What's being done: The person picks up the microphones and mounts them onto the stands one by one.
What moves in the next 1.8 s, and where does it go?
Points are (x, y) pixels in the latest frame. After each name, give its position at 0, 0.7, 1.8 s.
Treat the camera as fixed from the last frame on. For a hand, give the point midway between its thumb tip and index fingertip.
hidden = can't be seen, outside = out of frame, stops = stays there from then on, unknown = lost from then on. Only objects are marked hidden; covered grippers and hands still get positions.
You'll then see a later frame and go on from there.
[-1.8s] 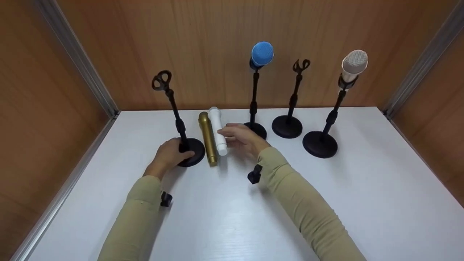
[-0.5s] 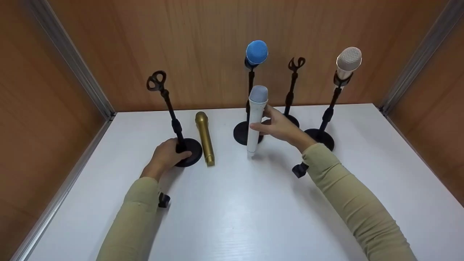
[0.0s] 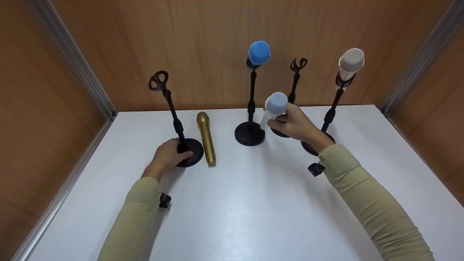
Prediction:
white microphone: (272, 109) (280, 118) (284, 117)
right hand: (263, 115) (269, 123) (273, 123)

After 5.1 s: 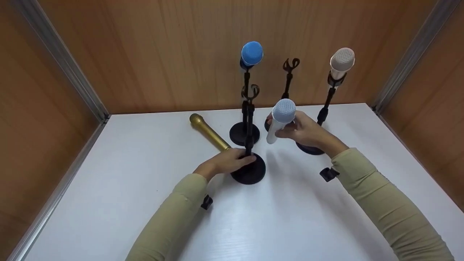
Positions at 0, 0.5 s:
left hand: (249, 161) (249, 150)

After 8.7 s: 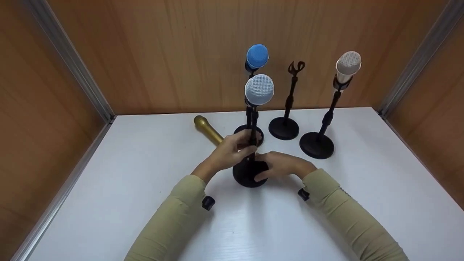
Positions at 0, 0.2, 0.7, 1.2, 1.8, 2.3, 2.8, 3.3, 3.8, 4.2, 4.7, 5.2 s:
white microphone: (258, 91) (258, 91) (258, 91) (257, 92) (260, 94) (259, 100) (258, 104) (260, 109) stops

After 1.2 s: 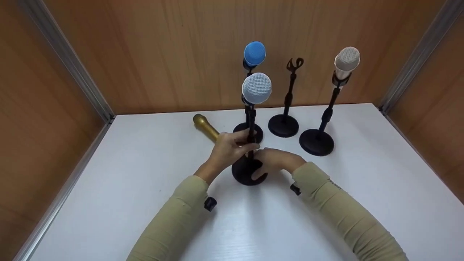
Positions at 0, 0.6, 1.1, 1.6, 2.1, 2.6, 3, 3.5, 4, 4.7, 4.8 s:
white microphone: (256, 90) (258, 92) (257, 98) (256, 102) (258, 107) stops

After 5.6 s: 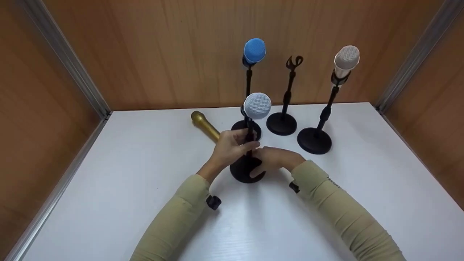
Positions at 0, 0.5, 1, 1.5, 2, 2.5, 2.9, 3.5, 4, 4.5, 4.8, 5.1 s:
white microphone: (257, 107) (257, 107) (257, 107) (257, 107) (254, 107) (243, 110) (226, 112) (197, 104) (184, 96) (174, 88) stops
black microphone stand: (250, 140) (250, 140) (250, 141) (250, 141) (249, 141) (242, 144) (230, 146) (204, 139) (191, 131) (183, 125) stops
left hand: (254, 142) (254, 143) (245, 159) (242, 168) (240, 169) (234, 173) (225, 173) (204, 167) (189, 155) (183, 149) stops
right hand: (246, 167) (247, 168) (251, 166) (256, 166) (257, 170) (253, 177) (241, 178) (217, 169) (201, 161) (193, 151) stops

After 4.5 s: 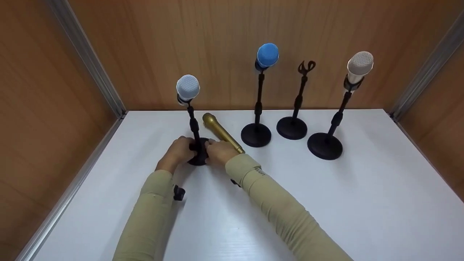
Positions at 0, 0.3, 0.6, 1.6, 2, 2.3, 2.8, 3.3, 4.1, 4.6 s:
gold microphone: (222, 133) (222, 133) (222, 133) (221, 132) (221, 133) (221, 134) (223, 137) (226, 126) (254, 115) (285, 106)
right hand: (204, 152) (203, 151) (204, 151) (212, 132) (216, 139) (219, 143) (221, 140) (226, 128) (247, 119) (270, 111)

